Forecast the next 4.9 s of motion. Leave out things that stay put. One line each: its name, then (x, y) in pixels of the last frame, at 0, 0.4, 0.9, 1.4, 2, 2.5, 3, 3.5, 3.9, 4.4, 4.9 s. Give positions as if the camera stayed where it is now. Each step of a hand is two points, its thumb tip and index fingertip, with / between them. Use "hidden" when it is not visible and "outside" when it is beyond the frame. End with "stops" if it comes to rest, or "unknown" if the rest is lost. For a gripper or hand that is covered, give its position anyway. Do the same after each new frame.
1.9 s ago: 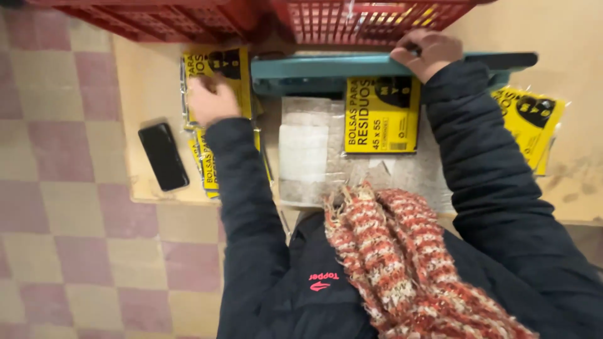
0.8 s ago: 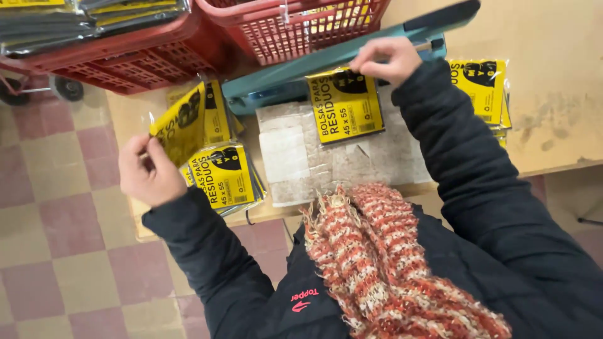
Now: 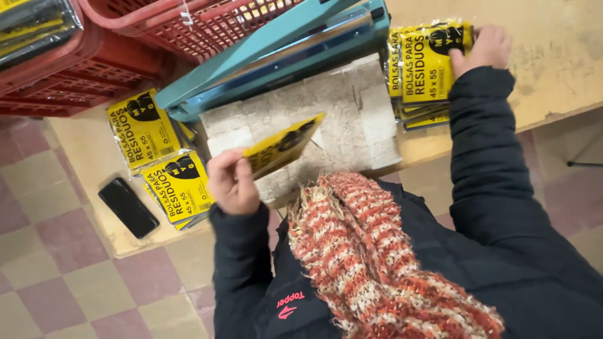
teal heat sealer arm: (278, 38) (278, 38) (256, 2) (268, 33) (270, 24) (286, 32) (287, 30) stops
yellow garbage bag packet: (433, 63) (446, 46) (446, 46) (446, 46) (446, 46) (446, 46) (446, 46) (446, 46) hidden hidden hidden
yellow garbage bag packet: (283, 148) (306, 109) (308, 85) (304, 83) (302, 83) (302, 83) (296, 79) (373, 69) (433, 61) stops
yellow garbage bag packet: (144, 130) (144, 130) (144, 130) (144, 130) (167, 112) (160, 110) (134, 144) (226, 155) (300, 150) (305, 95) (310, 87)
left hand: (242, 161)/(237, 156) (261, 101)/(259, 101) (266, 71)/(258, 81) (250, 77)/(245, 89) (137, 95)/(133, 101) (123, 92)/(122, 99) (104, 157)/(101, 159) (179, 174)/(177, 174) (253, 151)/(251, 149) (264, 77)/(254, 85) (272, 75)/(265, 77)
right hand: (449, 56)/(467, 39) (324, 72)/(325, 71) (291, 24)/(299, 16) (296, 32)/(302, 22) (291, 24)/(299, 15) (292, 26)/(299, 16) (311, 49)/(318, 46) (395, 58)/(406, 47) (368, 117)/(362, 87) (325, 48)/(333, 43) (280, 23)/(290, 6)

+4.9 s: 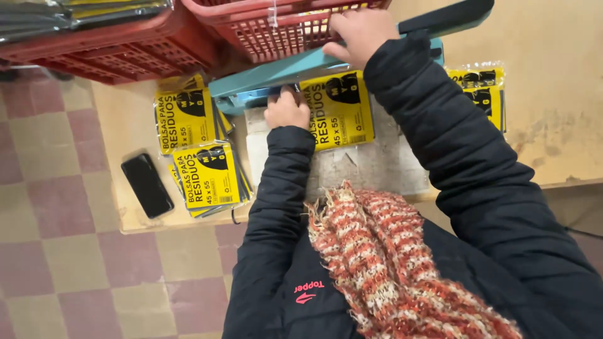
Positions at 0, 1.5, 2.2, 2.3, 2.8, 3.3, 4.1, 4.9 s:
teal heat sealer arm: (334, 55) (337, 56) (330, 49) (330, 49) (330, 49) (330, 49) (330, 49) (323, 67)
yellow garbage bag packet: (337, 111) (342, 102) (392, 94) (432, 98) (475, 122) stops
yellow garbage bag packet: (186, 118) (185, 102) (158, 115) (149, 117) (198, 107) (333, 134) (329, 113) (332, 114)
left hand: (300, 91)/(292, 92) (161, 100)/(154, 104) (119, 101)/(118, 96) (112, 104)/(111, 101) (160, 136)/(157, 134) (287, 125)/(286, 123) (292, 97)/(282, 103) (302, 103)/(291, 105)
right hand: (324, 47)/(337, 33) (343, 46)/(350, 38) (414, 83)/(419, 71) (453, 84)/(458, 75) (338, 117)/(340, 86) (376, 98)/(372, 99) (359, 67)/(368, 64) (325, 65)/(332, 51)

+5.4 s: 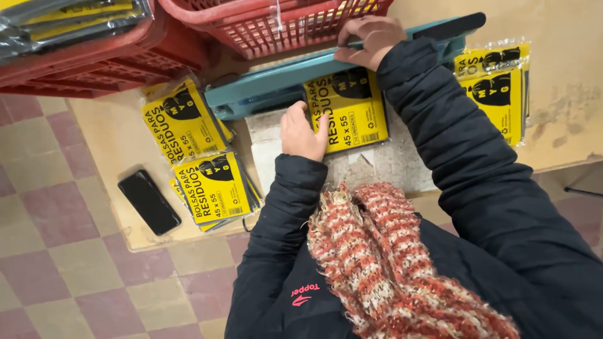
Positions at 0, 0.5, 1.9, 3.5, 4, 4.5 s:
teal heat sealer arm: (334, 62) (347, 63) hidden hidden hidden hidden
yellow garbage bag packet: (488, 97) (488, 97) (488, 97) (488, 97) (329, 70) (324, 90)
yellow garbage bag packet: (347, 109) (355, 105) (338, 104) (408, 99) stops
left hand: (325, 115)/(305, 104) (331, 102)/(314, 94) (333, 137)/(333, 140) (377, 133)/(359, 120) (346, 111)/(326, 100) (320, 115)/(309, 106)
right hand: (336, 56)/(344, 39) (351, 43)/(355, 35) (336, 73)/(341, 57) (417, 25)/(426, 17) (329, 43)/(333, 40) (336, 59)/(340, 56)

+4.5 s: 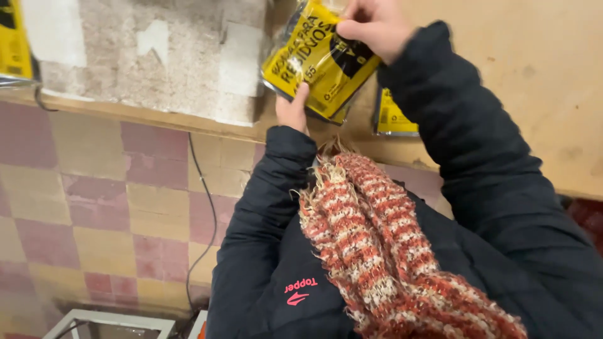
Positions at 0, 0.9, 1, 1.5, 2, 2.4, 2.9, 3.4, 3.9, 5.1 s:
yellow garbage bag packet: (318, 58) (432, 84) (432, 84) (432, 84) hidden hidden hidden hidden hidden hidden
yellow garbage bag packet: hidden (316, 51) (313, 55) (318, 79) (432, 99) (432, 99) hidden hidden hidden hidden
yellow garbage bag packet: hidden hidden hidden hidden (314, 77) (346, 61) (424, 72) hidden hidden hidden
stack of yellow garbage bag packets: hidden hidden hidden hidden hidden hidden hidden (406, 85) (495, 129) outside
left hand: (304, 85)/(294, 70) (315, 110)/(305, 103) (310, 100)/(302, 97) (317, 108)/(307, 108) (310, 106)/(283, 99) (328, 80)/(317, 68) (406, 82)/(380, 65) (381, 96)/(368, 71) (402, 169)/(416, 63) outside
right hand: (342, 27)/(348, 25) (334, 26)/(343, 14) (325, 29)/(332, 17) (337, 52)/(339, 34) (332, 60)/(342, 29) (369, 55)/(366, 35) (448, 66)/(463, 52) (409, 102)/(408, 92) (495, 113)/(483, 82) (501, 84)/(533, 73)

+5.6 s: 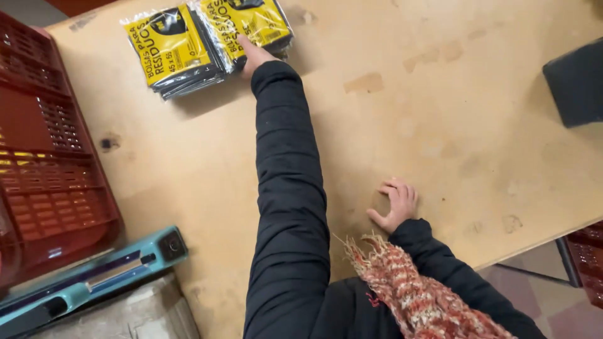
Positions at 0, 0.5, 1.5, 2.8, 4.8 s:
teal heat sealer arm: (28, 315) (28, 315) (28, 315) (28, 315) (177, 223)
stack of yellow garbage bag packets: (247, 24) (263, 32) hidden hidden hidden
yellow garbage bag packet: hidden outside outside (195, 257) (195, 276)
left hand: (239, 40)/(248, 49) (291, 189)/(295, 191) outside (167, 240)/(156, 245) outside
right hand: (369, 212)/(382, 191) (371, 172)/(381, 164) (140, 327)/(142, 322) (220, 201)/(226, 198) (202, 195)/(209, 188)

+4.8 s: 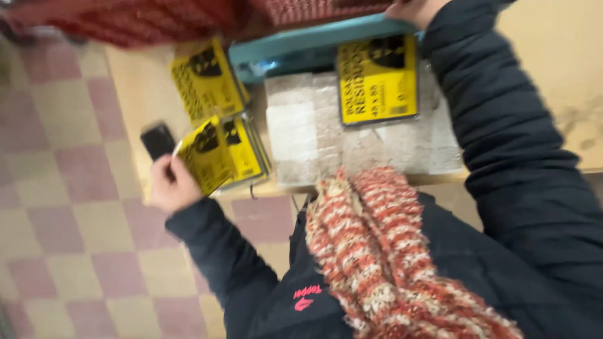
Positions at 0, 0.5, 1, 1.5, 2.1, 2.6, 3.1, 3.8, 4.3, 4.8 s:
teal heat sealer arm: (367, 28) (370, 19) (370, 19) (370, 19) (370, 19) (370, 19) (356, 27) (360, 19) (365, 25) (374, 0)
yellow garbage bag packet: (379, 80) (379, 80) (392, 74) (466, 104) (510, 79) stops
yellow garbage bag packet: (205, 155) (285, 166) (323, 156) (322, 147) (361, 107) (352, 90) (357, 84) (367, 76) stops
yellow garbage bag packet: (237, 151) (237, 151) (237, 151) (237, 151) (237, 151) (237, 151) (237, 151) (230, 148) (229, 149) (224, 136)
left hand: (174, 159)/(174, 159) (246, 155)/(245, 154) (292, 130)/(293, 133) (287, 126)/(288, 127) (322, 88)/(323, 88) (313, 65)/(300, 73) (317, 62)/(307, 72) (209, 144)/(200, 150) (199, 145)/(195, 144) (191, 157)/(192, 157)
right hand: (381, 20)/(389, 13) (412, 32)/(414, 38) (423, 60)/(433, 53) (482, 94)/(490, 86) (396, 82)/(392, 75) (385, 43)/(394, 38) (351, 27)/(359, 13) (373, 15)/(380, 7) (366, 23)/(376, 14) (385, 43)/(395, 40)

